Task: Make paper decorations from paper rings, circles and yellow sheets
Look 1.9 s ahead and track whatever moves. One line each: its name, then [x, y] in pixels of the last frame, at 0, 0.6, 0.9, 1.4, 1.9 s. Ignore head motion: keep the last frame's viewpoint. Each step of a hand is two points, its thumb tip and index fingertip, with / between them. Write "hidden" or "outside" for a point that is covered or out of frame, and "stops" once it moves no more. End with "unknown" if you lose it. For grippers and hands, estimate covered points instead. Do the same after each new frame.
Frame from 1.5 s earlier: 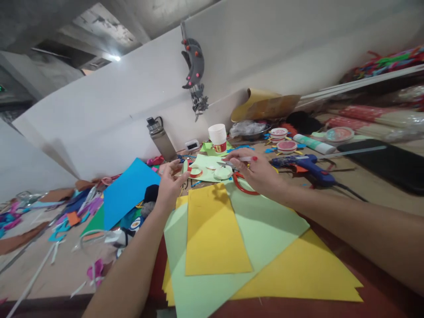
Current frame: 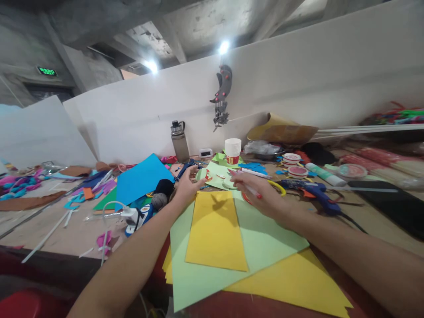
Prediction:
light green paper circle: [201, 175] [192, 177] stops
left hand: [205, 179]/[199, 167] [198, 180]/[191, 170] [196, 183]/[190, 172] [194, 182]/[187, 172] [196, 180]/[193, 173]
right hand: [237, 185]/[230, 183] [234, 189]/[228, 181] [233, 190]/[230, 179] [237, 186]/[234, 166] [261, 213]/[258, 218]

